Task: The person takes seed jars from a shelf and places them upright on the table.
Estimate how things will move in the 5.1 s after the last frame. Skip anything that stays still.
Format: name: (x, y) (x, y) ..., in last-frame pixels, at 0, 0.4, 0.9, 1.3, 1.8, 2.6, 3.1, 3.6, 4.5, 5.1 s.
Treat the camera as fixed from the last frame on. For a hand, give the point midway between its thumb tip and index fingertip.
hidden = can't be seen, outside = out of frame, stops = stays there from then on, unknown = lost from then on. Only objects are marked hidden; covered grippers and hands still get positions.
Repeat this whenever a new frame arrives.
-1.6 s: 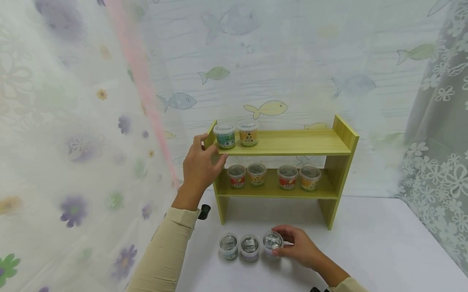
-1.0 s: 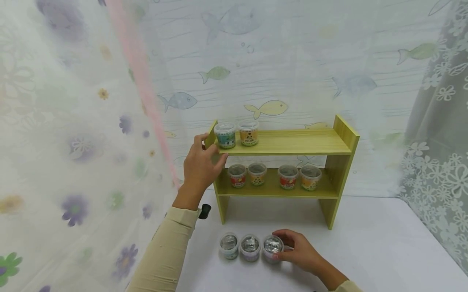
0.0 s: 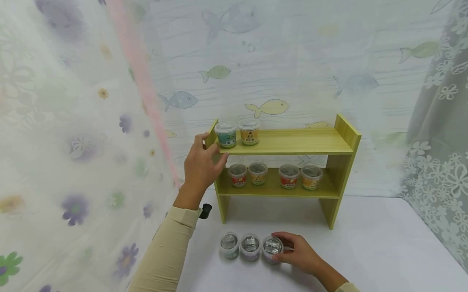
right hand: (270, 245) (270, 245) (269, 243) (267, 234) (268, 215) (264, 189) (261, 178) (260, 160) (251, 130) (249, 124)

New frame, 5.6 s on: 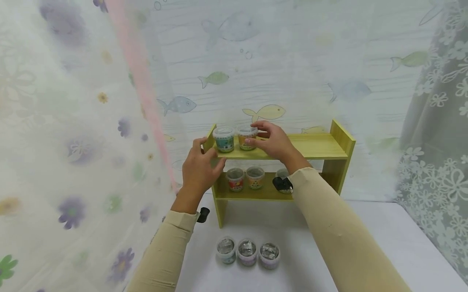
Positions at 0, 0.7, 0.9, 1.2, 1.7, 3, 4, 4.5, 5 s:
seed jar with orange label: (247, 139) (250, 138) (250, 139) (251, 139) (251, 139) (256, 143) (266, 149) (273, 158) (280, 180)
right hand: (246, 133) (250, 130) (250, 130) (248, 128) (247, 130) (254, 135) (263, 140) (270, 151) (278, 174)

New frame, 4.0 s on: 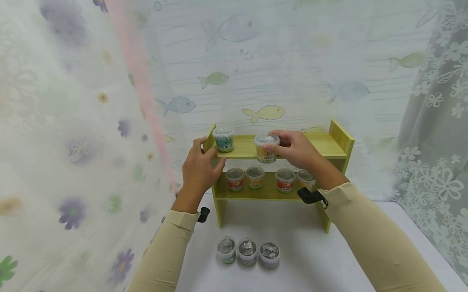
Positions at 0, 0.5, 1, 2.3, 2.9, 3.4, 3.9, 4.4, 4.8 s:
seed jar with orange label: (267, 148) (274, 157) (281, 179) (292, 230) (294, 246) (292, 251) stops
right hand: (264, 140) (271, 151) (279, 173) (289, 226) (291, 241) (288, 247) (289, 251) (289, 250) (287, 245)

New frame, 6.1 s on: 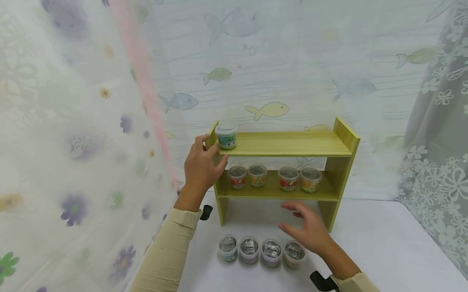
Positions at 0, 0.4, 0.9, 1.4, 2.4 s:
right hand: (278, 214) (269, 202) (258, 183) (251, 167) (235, 140)

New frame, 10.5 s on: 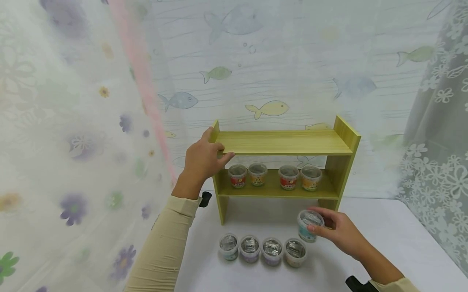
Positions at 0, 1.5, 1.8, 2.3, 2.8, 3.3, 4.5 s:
seed jar with teal label: (310, 225) (321, 247) (320, 249) (319, 252) stops
right hand: (305, 217) (315, 234) (314, 237) (314, 245) (314, 244) (313, 231) (315, 182)

